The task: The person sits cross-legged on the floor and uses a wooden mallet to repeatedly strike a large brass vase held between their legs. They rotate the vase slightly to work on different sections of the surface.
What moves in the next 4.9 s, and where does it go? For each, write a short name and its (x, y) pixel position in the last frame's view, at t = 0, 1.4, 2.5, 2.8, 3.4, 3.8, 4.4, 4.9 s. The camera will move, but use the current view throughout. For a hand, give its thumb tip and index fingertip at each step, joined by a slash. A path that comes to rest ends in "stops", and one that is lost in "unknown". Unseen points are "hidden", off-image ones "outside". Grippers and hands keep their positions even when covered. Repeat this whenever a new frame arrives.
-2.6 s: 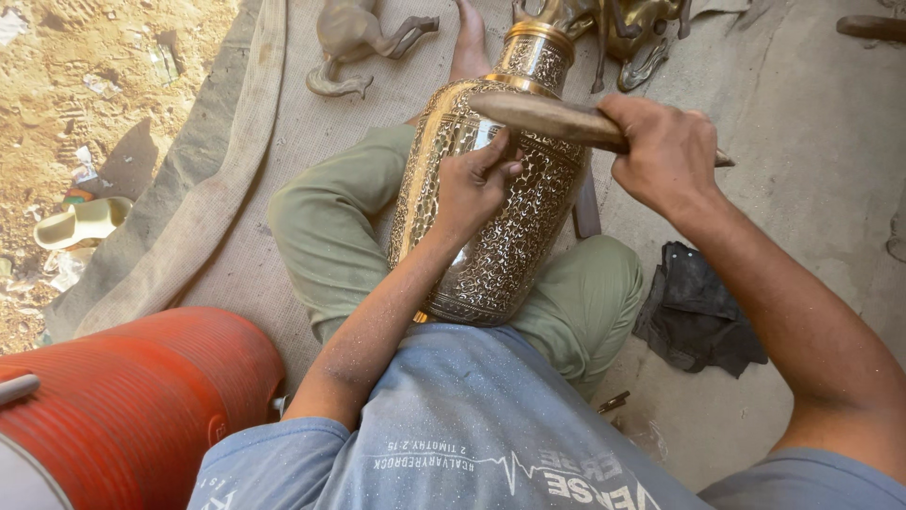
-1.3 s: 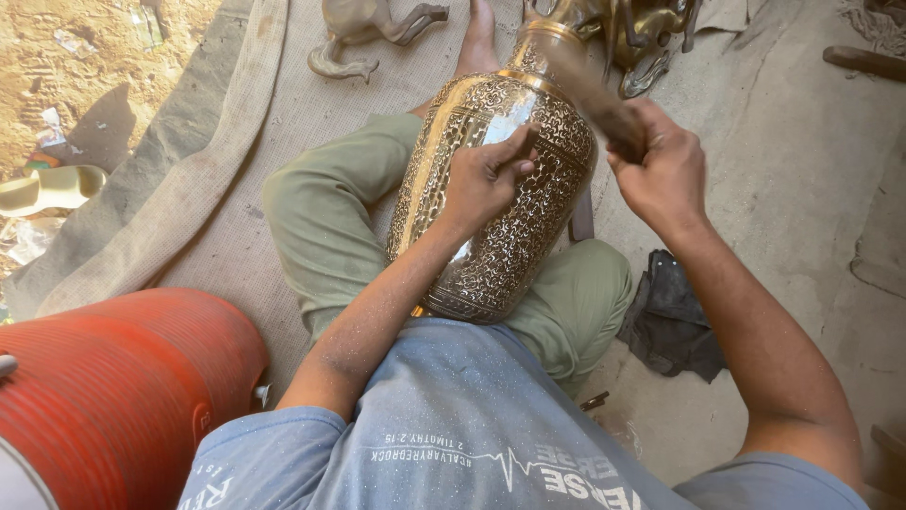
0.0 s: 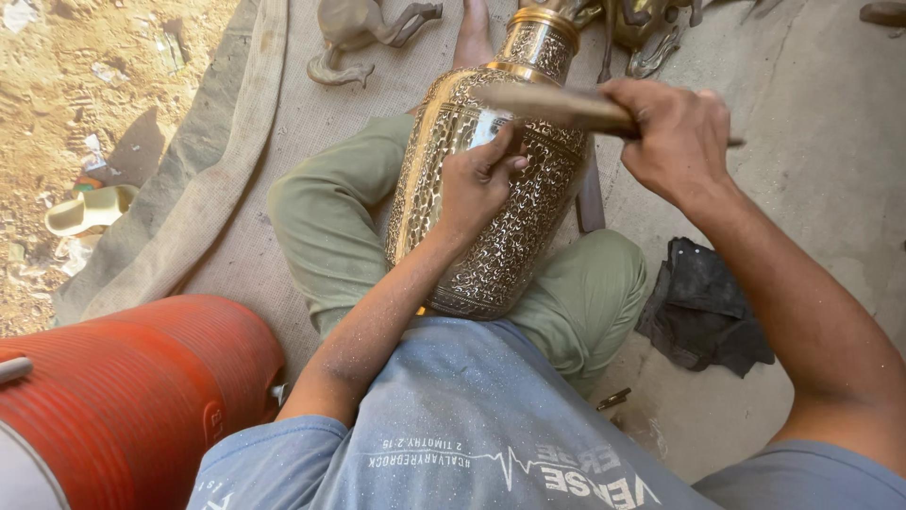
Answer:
wooden mallet stick: (602, 113) (618, 127) (614, 115) (631, 120) (589, 121) (591, 120) (593, 103) (592, 136)
small metal chisel: (511, 130) (520, 129) (513, 129) (517, 129) (497, 145) (500, 135) (501, 133) (504, 142)
left hand: (520, 150)/(527, 117) (526, 156)/(532, 121) (526, 155)/(523, 118) (521, 158)/(523, 121) (506, 156)/(510, 129) (505, 155)/(509, 120) (507, 156)/(512, 136) (509, 157)/(513, 120)
right hand: (631, 124)/(601, 93) (646, 156)/(622, 117) (645, 137)/(611, 108) (653, 133)/(636, 119) (616, 131)/(591, 119) (607, 130)/(594, 117) (601, 132)/(599, 96) (617, 139)/(610, 137)

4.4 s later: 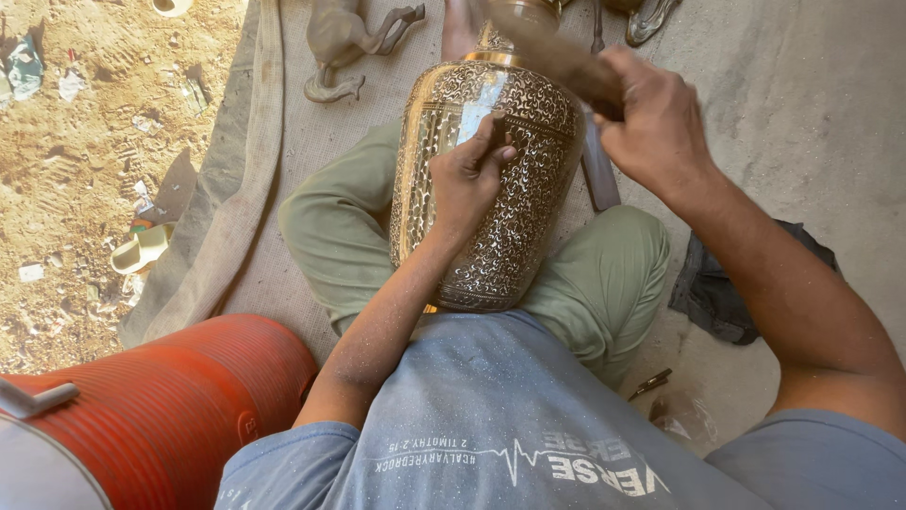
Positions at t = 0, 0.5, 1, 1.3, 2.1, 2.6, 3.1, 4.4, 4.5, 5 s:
wooden mallet stick: (587, 76) (592, 111) (590, 102) (600, 68) (595, 87) (563, 62) (560, 99) (557, 109) (549, 96) (571, 103)
left hand: (508, 144)/(510, 123) (509, 145)/(507, 107) (514, 148)/(513, 113) (516, 144)/(505, 108) (505, 153)/(497, 114) (503, 151)/(499, 122) (501, 149)/(494, 114) (503, 151)/(498, 123) (503, 153)/(498, 125) (506, 147)/(509, 132)
right hand: (600, 105)/(593, 67) (619, 110)/(610, 109) (618, 124)/(616, 113) (590, 103)/(587, 67) (603, 123)/(603, 77) (574, 94)/(566, 61) (588, 110)/(564, 99) (589, 120)/(569, 108) (583, 129)/(573, 111) (600, 117)/(584, 110)

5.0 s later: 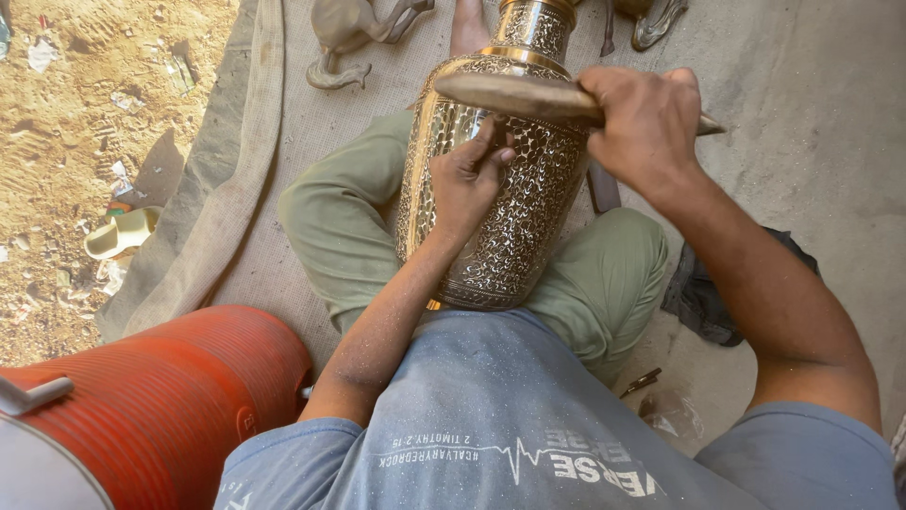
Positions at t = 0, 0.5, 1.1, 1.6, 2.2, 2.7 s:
wooden mallet stick: (578, 103) (592, 99) (562, 110) (564, 85) (556, 111) (559, 98)
left hand: (511, 145)/(516, 130) (509, 151)/(504, 115) (504, 158)/(502, 125) (502, 162)/(499, 128) stops
right hand: (605, 120)/(591, 111) (614, 110)/(612, 107) (594, 125)/(571, 108) (563, 126)/(556, 98) (578, 134)/(560, 108) (574, 134)/(571, 101)

